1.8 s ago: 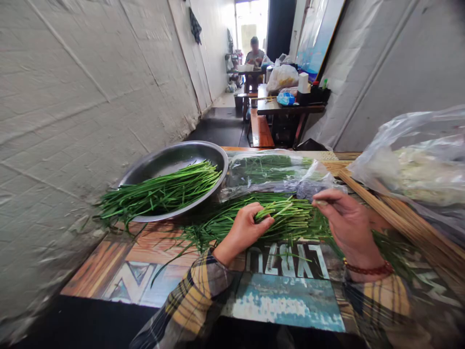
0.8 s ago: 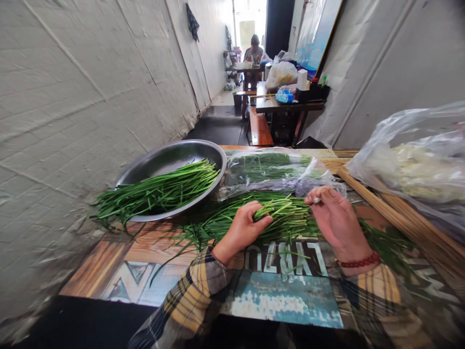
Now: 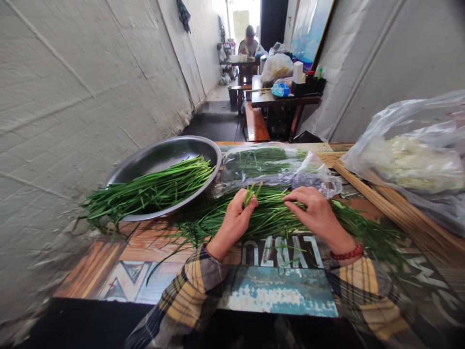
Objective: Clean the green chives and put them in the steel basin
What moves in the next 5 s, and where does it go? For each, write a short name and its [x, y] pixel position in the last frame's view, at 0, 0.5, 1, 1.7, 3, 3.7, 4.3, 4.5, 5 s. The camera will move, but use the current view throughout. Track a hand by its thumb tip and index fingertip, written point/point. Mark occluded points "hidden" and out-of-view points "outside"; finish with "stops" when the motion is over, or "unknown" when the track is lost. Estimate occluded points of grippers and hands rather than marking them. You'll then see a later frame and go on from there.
bunch of green chives: [248, 199] [247, 200] [252, 207] [255, 206] [252, 205] [261, 210] stops
left hand: [256, 198]/[255, 208] [259, 200]/[261, 202] [265, 208]/[261, 216] [266, 207]/[260, 219] [266, 208]/[266, 211] [268, 214]/[263, 224] [265, 213]/[263, 221] [266, 213]/[264, 222] [270, 213]/[264, 221]
right hand: [286, 203]/[283, 203] [289, 199]/[288, 201] [294, 194]/[290, 195] [299, 192]/[294, 199] [289, 205]/[285, 208] [273, 212]/[275, 186] [294, 206]/[287, 205] [280, 210]/[272, 206] [276, 209]/[271, 209]

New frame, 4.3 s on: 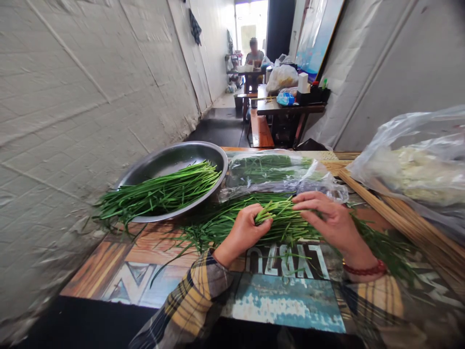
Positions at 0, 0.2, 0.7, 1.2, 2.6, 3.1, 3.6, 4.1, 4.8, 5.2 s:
bunch of green chives: [262, 215] [264, 215] [264, 214] [257, 211] [232, 201] [243, 201] [255, 210] [268, 219] [232, 198] [232, 200]
left hand: [271, 219]/[268, 227] [272, 219]/[269, 228] [276, 220]/[270, 227] [271, 214]/[266, 220] [242, 194]/[244, 193] [253, 199]/[253, 206] unknown
right hand: [301, 213]/[293, 212] [286, 217]/[278, 212] [282, 216]/[277, 215] [303, 212]/[305, 224] [271, 270]/[261, 275] [297, 213]/[293, 213] [297, 210]/[295, 213] [288, 214]/[288, 218] [275, 230]/[267, 232] [275, 256]/[264, 260]

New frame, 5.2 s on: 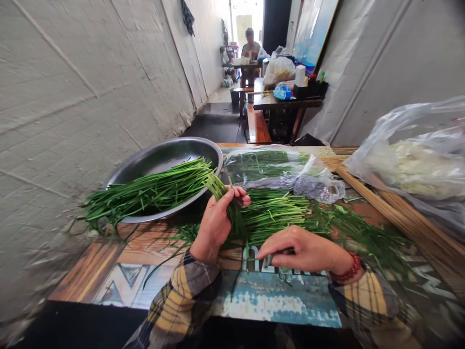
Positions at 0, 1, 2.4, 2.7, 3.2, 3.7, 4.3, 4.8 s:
bunch of green chives: [226, 199] [237, 200] [232, 196] [247, 204] [261, 213] [261, 213] [261, 212] [265, 214]
left hand: [238, 191]/[237, 196] [254, 199]/[258, 203] [246, 194]/[247, 199] [262, 205]/[265, 209] [276, 220]/[270, 227] [273, 221]/[269, 229] [274, 220]/[272, 227] [276, 220]/[268, 231]
right hand: [271, 255]/[260, 259] [296, 200]/[295, 203] [304, 193]/[301, 198] [298, 197]/[296, 203] [286, 207]/[283, 200] [318, 190]/[325, 178] [281, 215]/[276, 211] [277, 213]/[279, 212]

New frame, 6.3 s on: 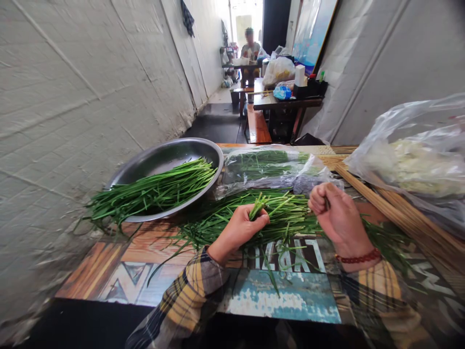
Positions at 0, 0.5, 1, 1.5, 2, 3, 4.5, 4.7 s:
bunch of green chives: [256, 209] [264, 213] [262, 211] [263, 212] [261, 213] [259, 210] [209, 183] [182, 162]
left hand: [270, 217]/[267, 224] [275, 220]/[269, 228] [271, 213]/[266, 226] [273, 214]/[266, 228] [271, 215]/[265, 228] [272, 212]/[271, 224] [228, 185]/[232, 195] [209, 165]/[207, 175]
right hand: [317, 188]/[316, 201] [274, 212]/[274, 209] [292, 201]/[289, 206] [296, 196]/[290, 199] [288, 205]/[285, 207] [295, 197]/[290, 198] [295, 204]/[293, 207] [298, 198]/[294, 197]

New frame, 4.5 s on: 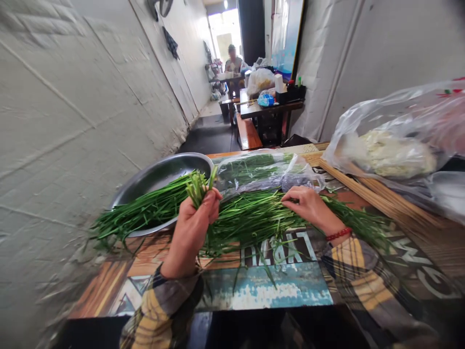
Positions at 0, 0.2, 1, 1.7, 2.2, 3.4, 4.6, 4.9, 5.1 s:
bunch of green chives: [198, 192] [172, 178] [257, 200] [263, 207] [237, 201] [253, 207] [239, 200] stops
left hand: [215, 192]/[220, 201] [194, 178]/[195, 186] [270, 203]/[268, 216] [264, 211]/[263, 217] [244, 202]/[246, 205] [258, 210]/[258, 220] [245, 201]/[245, 208] [244, 201]/[245, 208] [242, 200]/[246, 205]
right hand: [283, 202]/[282, 205] [283, 196]/[281, 196] [282, 196]/[279, 199] [279, 196]/[278, 200] [290, 187]/[287, 192] [274, 198]/[273, 204] [274, 201]/[270, 200] [276, 196]/[275, 199] [277, 196]/[276, 200]

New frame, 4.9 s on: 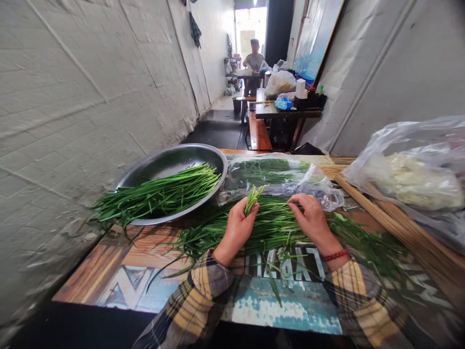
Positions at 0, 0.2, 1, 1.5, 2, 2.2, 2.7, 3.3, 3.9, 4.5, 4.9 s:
bunch of green chives: [251, 202] [248, 201] [263, 211] [260, 211] [261, 210] [261, 210] [273, 220] [270, 218] [274, 220] [398, 179] [305, 224]
left hand: [258, 204]/[257, 212] [256, 203]/[259, 208] [270, 212]/[271, 219] [270, 212]/[268, 225] [270, 214]/[268, 226] [269, 213]/[268, 226] [276, 225]/[274, 230] [266, 222]/[270, 223] [268, 222]/[271, 220] [230, 194]/[234, 194] [234, 241]/[243, 239]
right hand: [290, 204]/[288, 207] [294, 204]/[291, 209] [291, 208]/[287, 209] [286, 213]/[283, 214] [311, 197]/[308, 208] [296, 209]/[296, 208] [289, 212]/[284, 211] [284, 229]/[282, 192] unknown

